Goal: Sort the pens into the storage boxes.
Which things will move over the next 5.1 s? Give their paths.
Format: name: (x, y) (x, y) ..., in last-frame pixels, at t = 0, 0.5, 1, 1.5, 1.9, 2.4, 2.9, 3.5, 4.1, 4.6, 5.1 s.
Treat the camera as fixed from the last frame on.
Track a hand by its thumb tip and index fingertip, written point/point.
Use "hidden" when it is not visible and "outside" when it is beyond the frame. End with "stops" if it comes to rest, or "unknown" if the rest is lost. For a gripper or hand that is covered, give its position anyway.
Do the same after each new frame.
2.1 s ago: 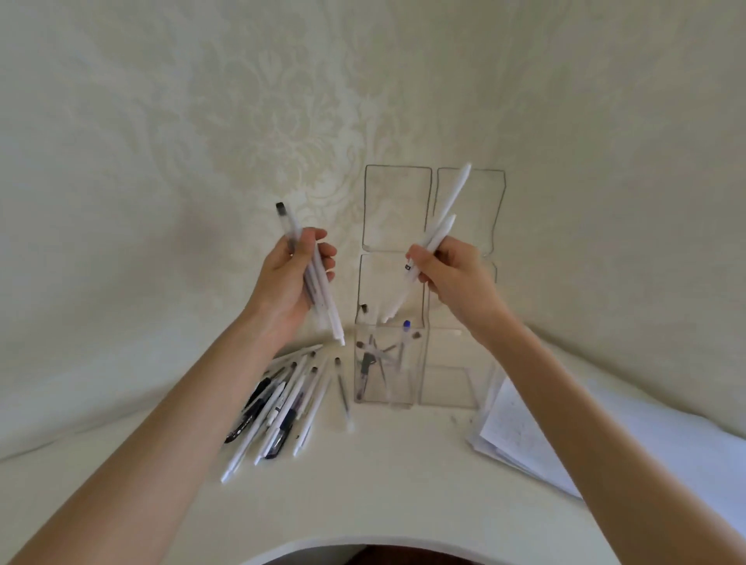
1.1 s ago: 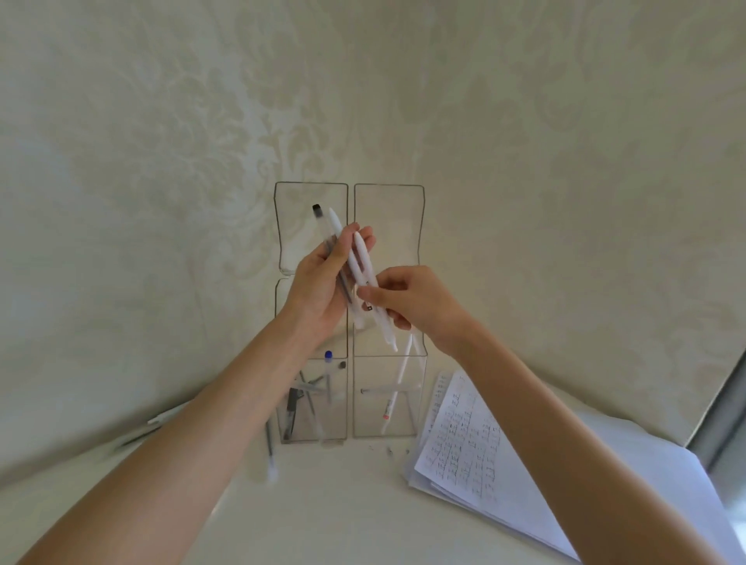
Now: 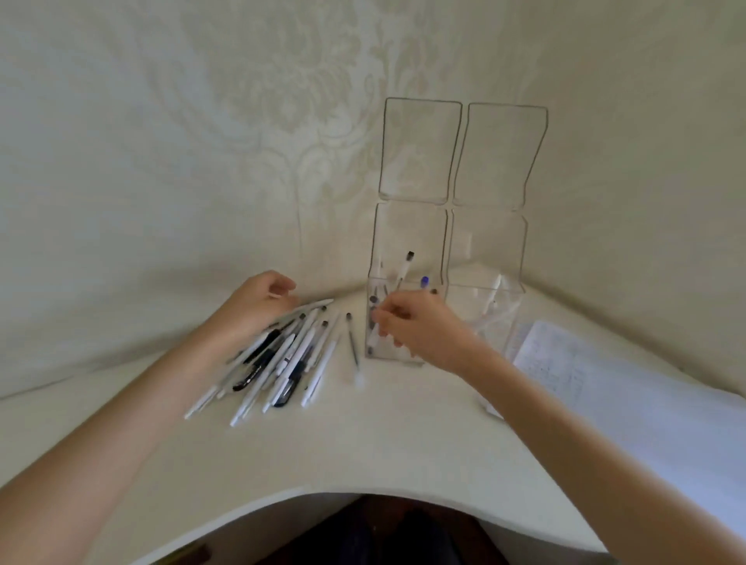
bunch of black and clear pens: (259, 353) (256, 349) (250, 325) (295, 275) (402, 236) (376, 227) (392, 234) (450, 183) (402, 320) stops
white pen with blue mark: hidden hidden hidden (333, 261) (434, 240) (513, 240) hidden hidden hidden hidden hidden
white pen: hidden hidden hidden (264, 324) (373, 295) (359, 283) (366, 295) (324, 244) (443, 202) hidden hidden
left hand: (302, 298)/(297, 288) (296, 349)/(257, 360) (265, 327)/(250, 344) (314, 284)/(316, 306) (418, 241)/(432, 248) (393, 223)/(406, 228) (410, 236)/(423, 251) (310, 179)/(340, 209) (461, 174)/(445, 190) (354, 259)/(354, 262) (285, 339)/(247, 360)
right hand: (375, 310)/(379, 325) (296, 353)/(319, 328) (295, 354)/(313, 330) (330, 239)/(331, 260) (448, 207)/(431, 219) (523, 199)/(524, 217) (409, 204)/(408, 225) (466, 139)/(472, 171) (547, 208)/(535, 218) (448, 272)/(439, 287) (307, 336)/(342, 351)

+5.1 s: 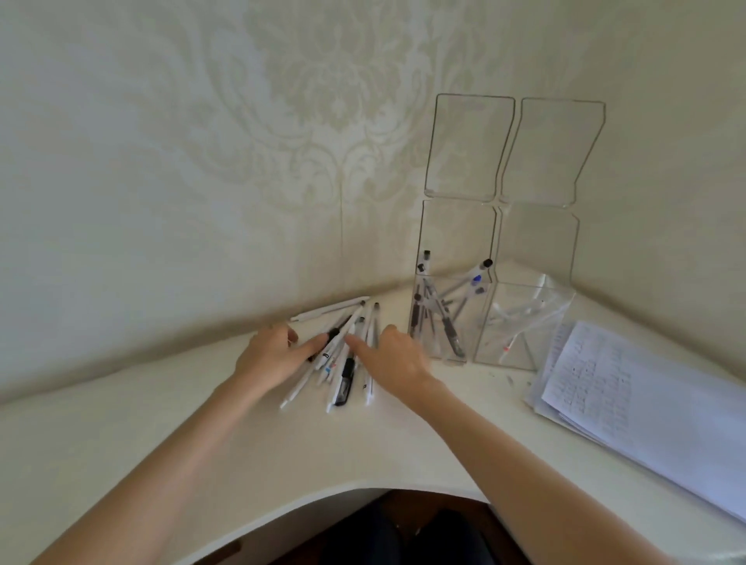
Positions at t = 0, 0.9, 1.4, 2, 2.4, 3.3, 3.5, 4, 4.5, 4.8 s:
bunch of white pens: (315, 363) (311, 336) (305, 291) (307, 315) (338, 299) (576, 219) (523, 314) stops
clear pen with black grip: (331, 335) (314, 310) (291, 272) (296, 289) (321, 268) (440, 212) (449, 220) (537, 183) (464, 188) (461, 254)
white pen: hidden hidden hidden hidden hidden (445, 250) (449, 258) (519, 219) (567, 203) hidden
left hand: (326, 335)/(287, 355) (337, 312)/(332, 326) (325, 288)/(319, 288) (324, 313)/(320, 298) (351, 300)/(357, 302) (450, 210)/(471, 214) (460, 221)/(480, 236) (482, 188)/(510, 199) (471, 196)/(469, 194) (419, 235)/(416, 228)
right hand: (349, 332)/(381, 348) (365, 332)/(361, 350) (350, 296)/(326, 310) (325, 289)/(315, 283) (332, 263)/(333, 291) (583, 179)/(583, 213) (576, 191)/(570, 212) (543, 169)/(545, 202) (598, 157)/(587, 190) (547, 210)/(540, 208)

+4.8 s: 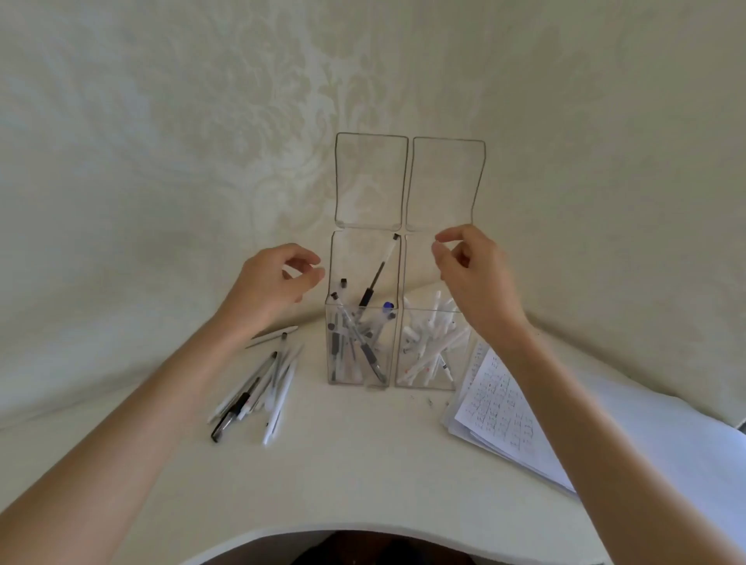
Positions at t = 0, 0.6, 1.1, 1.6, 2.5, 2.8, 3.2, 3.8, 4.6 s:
bunch of white pens: (266, 387) (258, 388) (250, 380) (260, 374) (239, 367) (237, 360) (235, 325) (308, 299) (278, 293)
white pen: hidden hidden hidden hidden (265, 397) (269, 394) (380, 304) (435, 307) hidden
pair of clear pens with black grips: (241, 402) (240, 402) (232, 411) (270, 361) (248, 343) (253, 341) (252, 325) (333, 293) (403, 219)
left hand: (323, 266)/(322, 259) (274, 369)/(249, 353) (278, 368)/(249, 383) (273, 373)/(259, 372) (274, 373)/(272, 377) (275, 367)/(285, 370) (269, 318)/(275, 325) (339, 300)/(345, 292) (293, 275)/(306, 280)
right hand: (436, 240)/(433, 238) (259, 372)/(292, 355) (301, 342)/(288, 359) (314, 394)/(304, 390) (277, 345)/(277, 331) (262, 335)/(261, 352) (418, 255)/(403, 276) (455, 239)/(462, 237) (425, 182)/(415, 211)

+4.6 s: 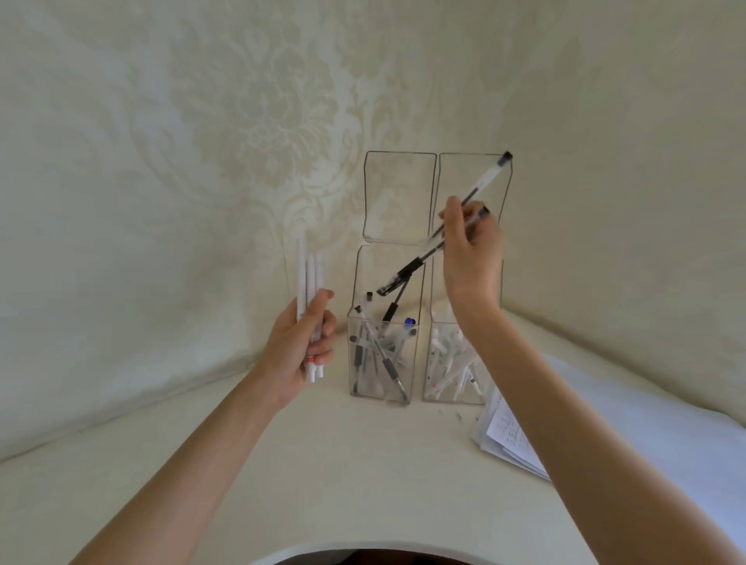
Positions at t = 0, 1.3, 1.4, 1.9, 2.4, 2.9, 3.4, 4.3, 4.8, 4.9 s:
clear lidded box for black pens: (386, 325) (386, 325) (386, 325) (388, 322) (356, 335) (352, 339) (352, 339) (353, 338) (358, 338) (356, 329)
clear pen with black grip: (397, 301) (397, 301) (397, 301) (397, 301) (365, 312) (364, 310) (380, 329) (379, 333) hidden hidden
bunch of white pens: (310, 309) (498, 231) (499, 251) (477, 311) stops
left hand: (325, 292)/(336, 295) (470, 238)/(463, 230) (432, 237)/(427, 230) (399, 321)/(365, 253) (367, 353)/(328, 266) (364, 351)/(320, 273) (366, 353)/(318, 270) (369, 363)/(318, 272) (372, 356)/(350, 301) (371, 345)/(351, 296)
right hand: (454, 198)/(444, 226) (508, 203)/(515, 234) (499, 227)/(515, 256) (472, 295)/(461, 290) (412, 259)/(409, 235) (387, 254)/(394, 263) (352, 282)/(378, 263) (386, 287)/(400, 241) (361, 345)/(392, 297) (363, 329)/(387, 293)

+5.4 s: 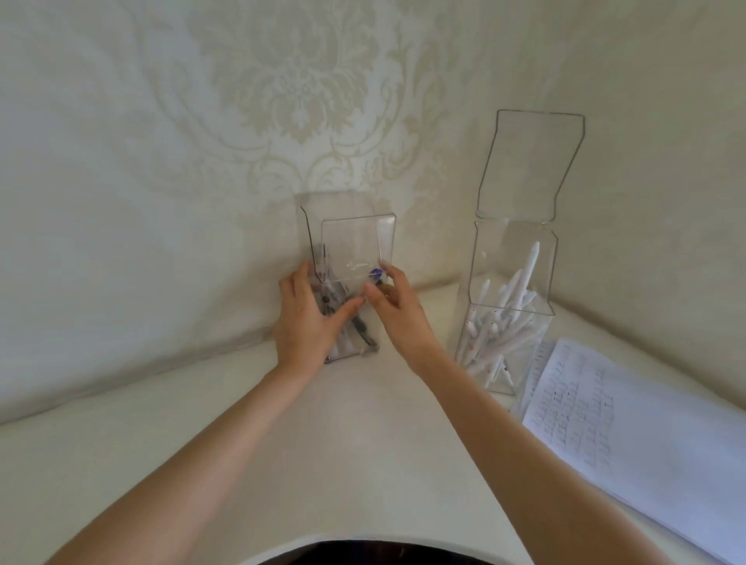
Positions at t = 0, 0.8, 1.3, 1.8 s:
clear lidded box for white pens: (506, 308) (505, 310) (510, 309) (505, 324)
bunch of white pens: (516, 294) (511, 299) (509, 300) (500, 328)
left hand: (364, 297)/(309, 259) (510, 357)/(467, 281) (497, 347)/(459, 278) (485, 351)/(431, 300)
right hand: (367, 284)/(376, 260) (593, 248)/(579, 238) (629, 201)/(585, 190) (500, 323)/(518, 290)

